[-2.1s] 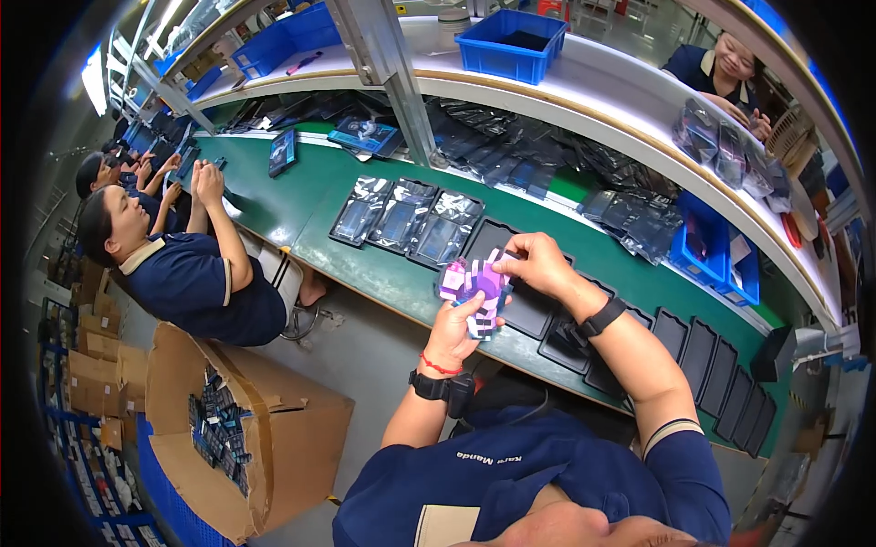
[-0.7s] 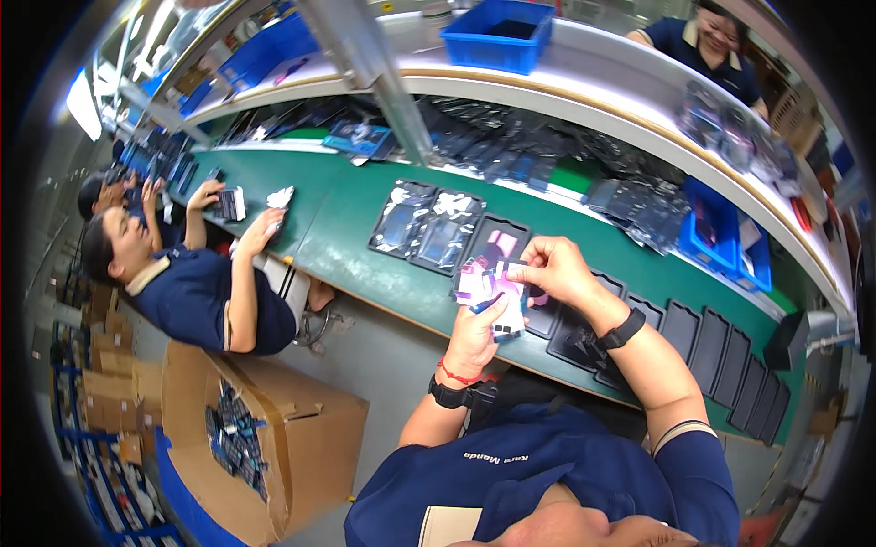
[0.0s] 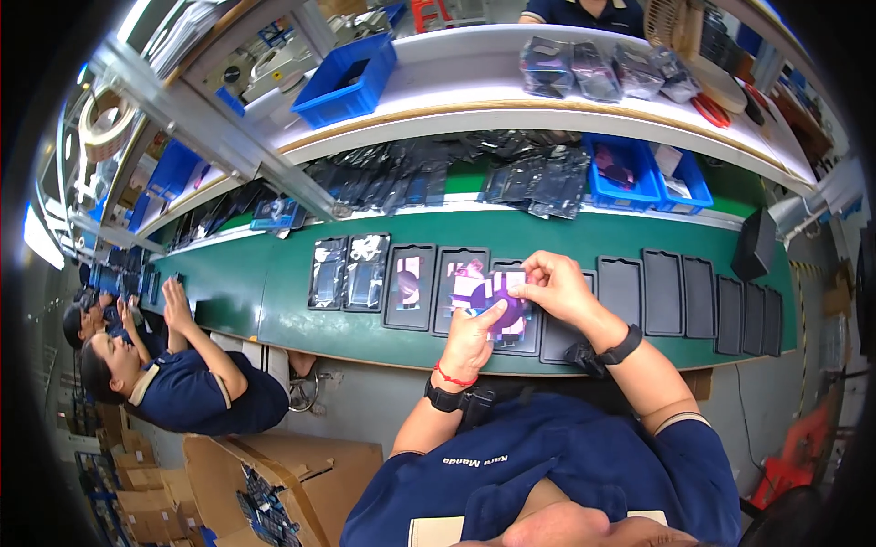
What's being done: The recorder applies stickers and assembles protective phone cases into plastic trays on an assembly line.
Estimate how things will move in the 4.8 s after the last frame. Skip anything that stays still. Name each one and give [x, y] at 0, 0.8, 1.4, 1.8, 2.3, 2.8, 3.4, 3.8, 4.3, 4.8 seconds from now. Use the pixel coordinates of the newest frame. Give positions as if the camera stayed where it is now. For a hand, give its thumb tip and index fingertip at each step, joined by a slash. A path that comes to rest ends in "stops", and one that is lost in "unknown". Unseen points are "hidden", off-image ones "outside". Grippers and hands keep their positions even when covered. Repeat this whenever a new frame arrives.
stack of purple and pink stickers: [485, 294] [561, 291] [585, 272] [611, 271] [663, 281] [683, 295] [699, 295] [637, 201] [603, 177] hidden
purple and pink sticker: hidden [614, 284] [633, 300] [633, 300] [633, 300] [633, 300] [633, 300] [633, 300] [633, 300] hidden
purple and pink sticker: hidden hidden [645, 283] [584, 274] stops
purple and pink sticker: hidden hidden hidden hidden [676, 296] [633, 276] stops
purple and pink sticker: hidden hidden hidden hidden hidden [726, 305] [678, 293] stops
purple and pink sticker: hidden hidden hidden hidden hidden hidden [740, 311] [710, 311] stops
purple and pink sticker: hidden hidden hidden hidden hidden hidden hidden [782, 341] [755, 338] [737, 322]
left hand: [500, 301]/[500, 285] [567, 291]/[568, 279] [592, 273]/[597, 265] [623, 280]/[622, 269] [672, 297]/[671, 286] [691, 310]/[687, 299] [708, 320]/[704, 306] [639, 214]/[641, 210] [606, 178]/[586, 142] [656, 162]/[648, 140]
right hand: [517, 286]/[526, 272] [610, 276]/[612, 268] [662, 275]/[665, 276] [664, 278]/[676, 270] [704, 285]/[714, 286] [726, 306]/[736, 308] [734, 306]/[743, 308] [776, 328]/[779, 333] [752, 336]/[771, 331] [736, 333]/[757, 327]

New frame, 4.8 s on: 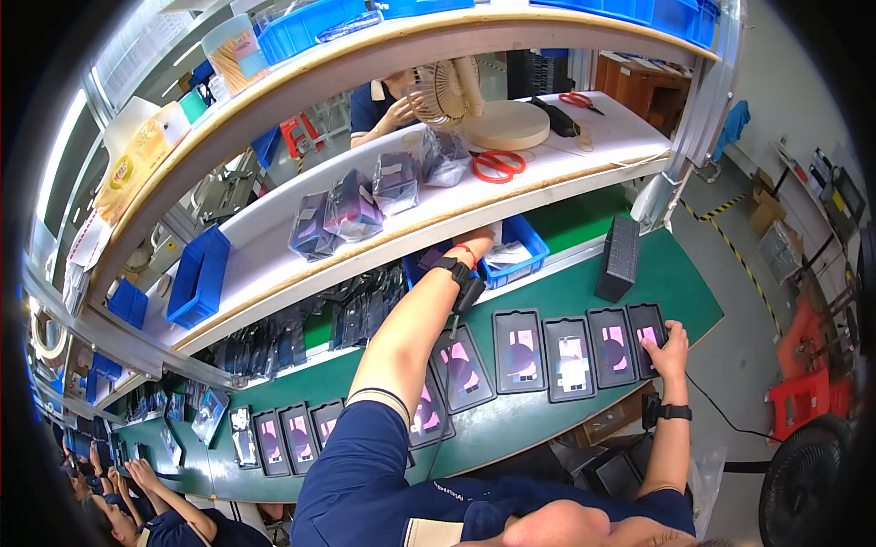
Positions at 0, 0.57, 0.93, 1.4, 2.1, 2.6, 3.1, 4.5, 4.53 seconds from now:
stack of white paper cards: hidden hidden hidden [484, 319] [325, 441] [283, 473] [286, 466] [353, 433] [351, 432]
left hand: [498, 230]/[485, 211] [496, 263]/[489, 248] [498, 255]/[498, 238] [470, 320]/[456, 274] [325, 443]/[321, 428] [284, 474]/[275, 466] [289, 467]/[281, 459] [356, 435]/[350, 422] [355, 435]/[349, 422]
right hand: [648, 346]/[670, 326] [653, 342]/[672, 325] [659, 348]/[676, 332] [501, 324]/[497, 305] [331, 431]/[339, 426] [278, 439]/[278, 431] [304, 433]/[312, 430] [379, 425]/[378, 414] [381, 426]/[381, 415]

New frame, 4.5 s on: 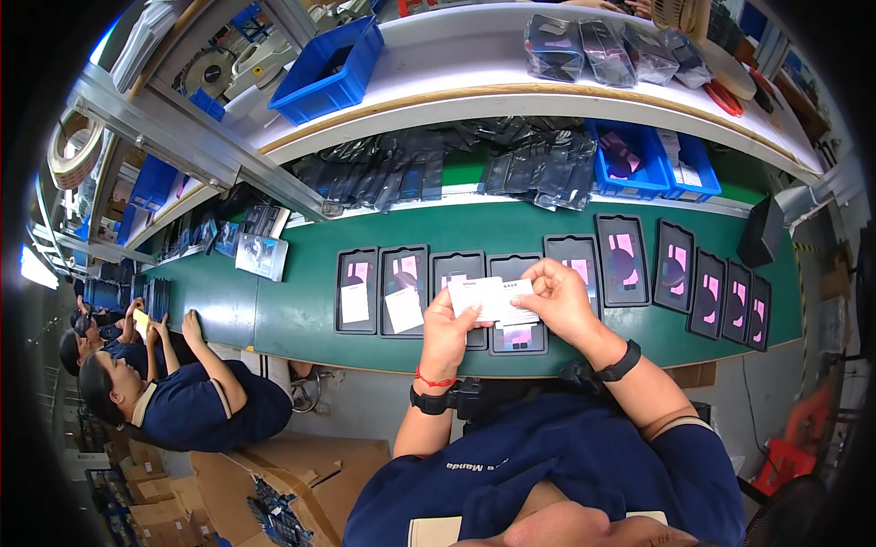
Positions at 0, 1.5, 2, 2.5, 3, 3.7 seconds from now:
stack of white paper cards: [475, 299] [576, 268] [625, 263] [640, 270] hidden hidden
white paper card: [515, 302] [457, 319] stops
white paper card: hidden [640, 267] [647, 262] [654, 257] [660, 253] [660, 253]
white paper card: hidden hidden [672, 273] [713, 274] [699, 267] [699, 267]
white paper card: hidden hidden hidden hidden [713, 308] [687, 302]
left hand: [480, 304]/[475, 288] [583, 278]/[581, 262] [627, 275]/[625, 259] [646, 278]/[646, 269] [544, 334]/[533, 313] [496, 328]/[489, 318]
right hand: [516, 301]/[522, 288] [624, 274]/[626, 279] [645, 279]/[645, 287] [678, 281]/[690, 278] [723, 294]/[738, 280] [685, 192]/[685, 174]

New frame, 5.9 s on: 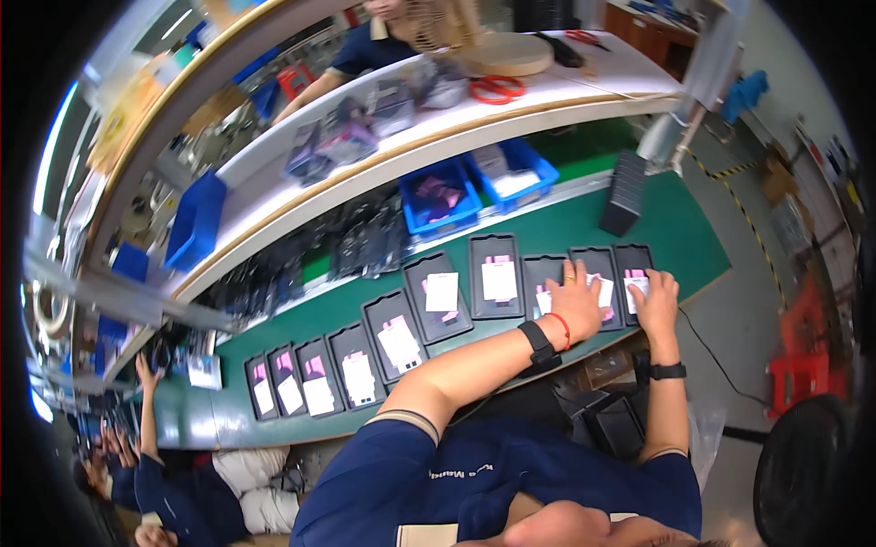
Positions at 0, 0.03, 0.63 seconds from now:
white paper card: [601, 290] [597, 290] [557, 285]
left hand: [601, 307]/[590, 276] [598, 308]/[587, 276] [454, 357]/[439, 313]
right hand: [630, 286]/[645, 269] [629, 287]/[644, 269] [593, 270]/[606, 248]

